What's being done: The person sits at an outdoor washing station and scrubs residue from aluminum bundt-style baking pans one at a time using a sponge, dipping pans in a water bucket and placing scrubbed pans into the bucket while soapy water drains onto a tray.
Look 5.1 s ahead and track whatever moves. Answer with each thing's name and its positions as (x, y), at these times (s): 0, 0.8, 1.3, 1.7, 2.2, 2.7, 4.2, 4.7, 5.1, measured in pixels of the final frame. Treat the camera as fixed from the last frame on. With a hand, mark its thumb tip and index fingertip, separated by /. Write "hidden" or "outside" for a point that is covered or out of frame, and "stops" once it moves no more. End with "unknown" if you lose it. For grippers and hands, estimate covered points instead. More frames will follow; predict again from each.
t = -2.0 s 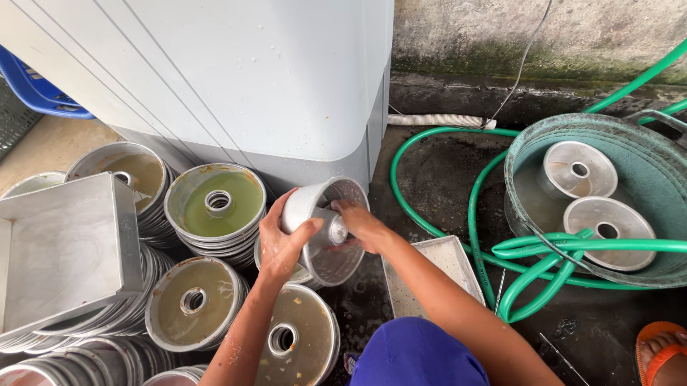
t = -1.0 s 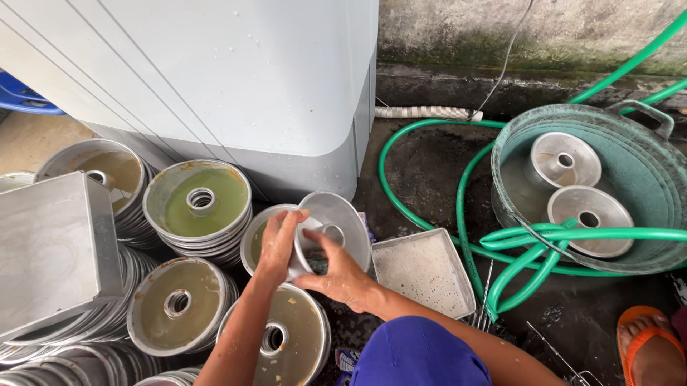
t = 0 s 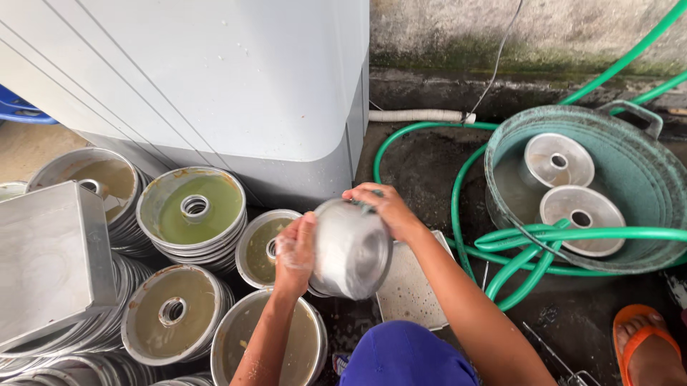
small aluminum bundt pan: (350, 249) (340, 244) (356, 256) (459, 184) (529, 170) stops
small aluminum bundt pan: (268, 249) (268, 249) (268, 249) (268, 249) (268, 249) (268, 249) (268, 249) (268, 249) (285, 245)
green scouring sponge: (370, 199) (360, 203) (354, 205) (511, 183) (436, 250) (400, 267) (407, 282) stops
left hand: (308, 220)/(321, 228) (314, 216)/(322, 236) (342, 215)/(339, 222) (303, 221)/(290, 205) (231, 365)/(212, 356) (234, 365)/(237, 372) (244, 380)/(246, 379) (244, 299)/(234, 308) (260, 261)/(253, 256)
right hand: (353, 192)/(345, 193) (350, 253)/(341, 243) (358, 205)/(360, 201) (519, 160)/(516, 171) (435, 237)/(448, 238) (393, 275)/(399, 252) (324, 307)/(320, 288) (329, 240)/(328, 234) (315, 235)/(322, 221)

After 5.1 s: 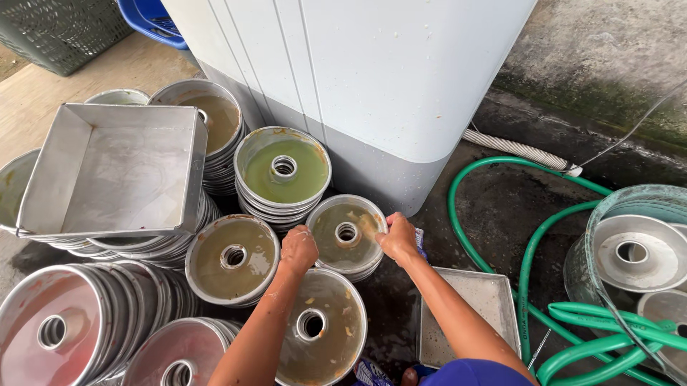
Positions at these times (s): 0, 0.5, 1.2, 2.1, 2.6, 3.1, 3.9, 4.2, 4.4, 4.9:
small aluminum bundt pan: (347, 233) (372, 232) (340, 215) (363, 213) (375, 234) (354, 217) (382, 221) (384, 221) (369, 231) (375, 252)
green scouring sponge: (450, 314) (450, 314) (450, 314) (453, 304) (357, 268) (352, 258) (355, 247) (360, 253) (354, 262) hidden
left hand: (311, 237)/(306, 230) (342, 235)/(333, 232) (343, 215)/(291, 194) (343, 206)/(329, 183) (363, 217)/(352, 192) (348, 197)/(342, 194) (347, 214)/(340, 203) (346, 213)/(342, 208) (351, 217)/(350, 222) (362, 209)/(364, 211)
right hand: (374, 232)/(385, 221) (405, 234)/(414, 226) (376, 250)/(371, 244) (449, 305)/(451, 286) (359, 253)/(349, 234) (330, 264)/(328, 244) (350, 263)/(349, 232) (351, 268)/(350, 242) (344, 281)/(335, 253) (383, 240)/(366, 226)

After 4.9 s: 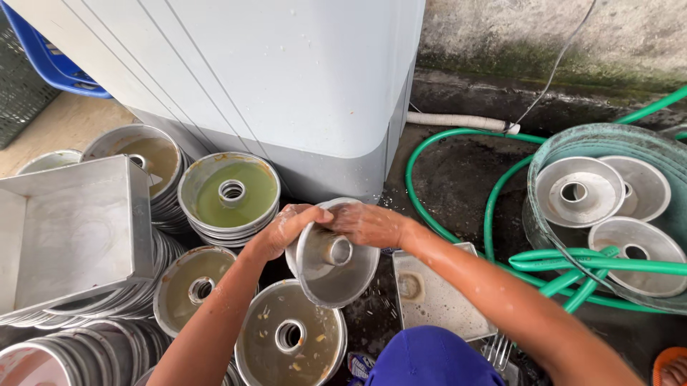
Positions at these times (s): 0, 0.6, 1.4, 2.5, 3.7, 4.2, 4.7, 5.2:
small aluminum bundt pan: (334, 252) (345, 229) (322, 222) (316, 222) (339, 245) (329, 234) (313, 234) (319, 239)
green scouring sponge: hidden hidden hidden hidden hidden (351, 186) (330, 187) (327, 240)
left hand: (316, 214)/(322, 215) (347, 221)/(319, 195) (327, 240)/(295, 195) (278, 212)/(280, 188) (313, 214)/(307, 222) (273, 215)/(291, 225) (280, 216)/(295, 222) (274, 215)/(293, 220)
right hand: (347, 238)/(327, 228) (334, 229)/(329, 210) (312, 225)/(311, 203) (287, 224)/(287, 201) (305, 212)/(325, 217) (346, 175)/(327, 186) (344, 186)/(342, 185) (336, 225)/(327, 226)

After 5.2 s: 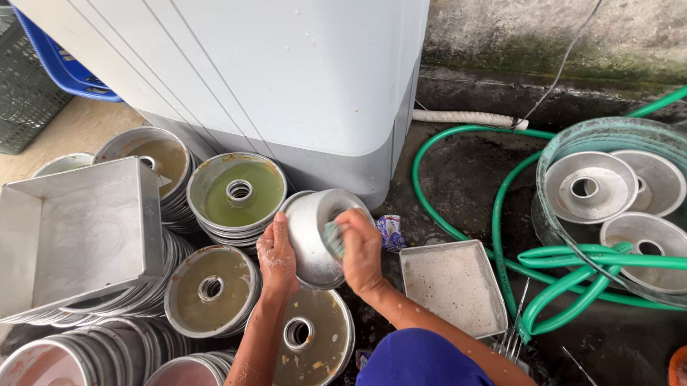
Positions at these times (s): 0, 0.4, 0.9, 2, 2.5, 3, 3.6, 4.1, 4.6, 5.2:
small aluminum bundt pan: (326, 237) (322, 225) (632, 163) (589, 220) stops
small aluminum bundt pan: (358, 256) (358, 256) (358, 256) (327, 212) (310, 205) (317, 197) (314, 202) (316, 214) (311, 232) (320, 225)
green scouring sponge: (334, 238) (348, 178) (611, 202) (415, 293) (447, 302) (444, 280) (366, 245) (320, 251) (332, 282) (322, 280)
left hand: (281, 214)/(301, 219) (266, 210)/(285, 210) (326, 235)/(298, 225) (297, 241)/(302, 241) (296, 225)/(289, 232) (311, 242)/(310, 231) (334, 215)/(299, 192) (317, 219)/(295, 199) (311, 222)/(305, 225) (313, 219)/(302, 219)
right hand: (343, 223)/(334, 224) (346, 170)/(331, 177) (668, 182)/(653, 165) (416, 288)/(422, 263) (443, 297)/(452, 283) (438, 285)/(444, 260) (380, 252)/(370, 237) (321, 249)/(310, 241) (313, 287)/(306, 271) (315, 275)/(304, 254)

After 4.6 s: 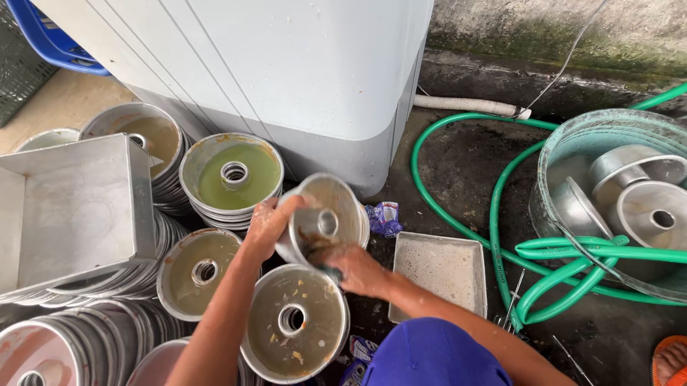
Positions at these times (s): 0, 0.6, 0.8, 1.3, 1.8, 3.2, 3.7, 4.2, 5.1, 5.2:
small aluminum bundt pan: (320, 221) (324, 219) (325, 188) (308, 186) (314, 197) (329, 204) (321, 226) stops
green scouring sponge: (328, 268) (318, 266) (313, 229) (354, 224) (410, 282) hidden hidden hidden (319, 260) (317, 252)
left hand: (308, 207)/(301, 210) (310, 204)/(299, 204) (301, 196)/(283, 182) (325, 223)/(304, 163) (293, 186)/(284, 177) (335, 219)/(292, 179) (324, 215)/(297, 183) stops
right hand: (309, 273)/(302, 256) (311, 261)/(300, 240) (307, 244)/(299, 217) (363, 226)/(355, 207) (412, 289)/(419, 269) (327, 212)/(327, 193) (314, 241)/(314, 218) (305, 225)/(307, 212) (310, 237)/(311, 229) (305, 233)/(302, 221)

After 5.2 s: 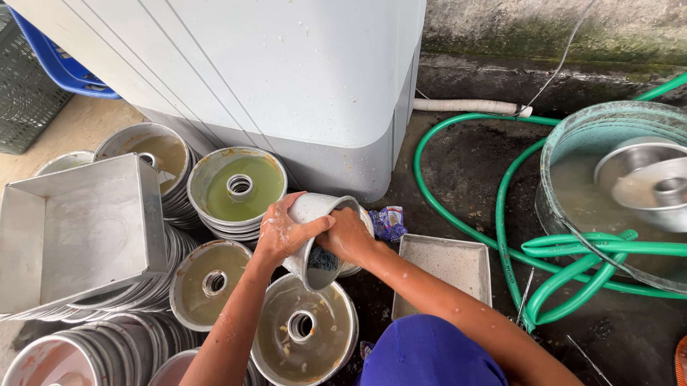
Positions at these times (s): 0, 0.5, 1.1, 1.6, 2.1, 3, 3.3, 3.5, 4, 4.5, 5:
small aluminum bundt pan: (323, 237) (322, 231) (329, 230) (326, 241) (322, 230) (324, 239) (341, 225) (345, 241) (361, 243) (352, 222) (346, 216)
green scouring sponge: (323, 258) (323, 259) (323, 260) (324, 259) (336, 235) (326, 242) (322, 245) (358, 210) (357, 199) (356, 188) (355, 176)
left hand: (328, 223)/(303, 196) (320, 241)/(303, 193) (331, 240)/(305, 198) (325, 238)/(308, 201) (317, 241)/(303, 192) (319, 195)/(318, 205) (311, 208)/(305, 209) (319, 204)/(316, 208) (339, 206)/(340, 216) (299, 204)/(317, 206) (329, 207)/(336, 206)
right hand: (310, 240)/(308, 229) (320, 212)/(318, 207) (328, 231)/(326, 210) (319, 236)/(314, 220) (331, 213)/(317, 220) (333, 225)/(307, 209) (309, 272)/(303, 254) (356, 225)/(351, 200) (338, 189)/(353, 203) (367, 177)/(361, 172) (364, 174)/(359, 173)

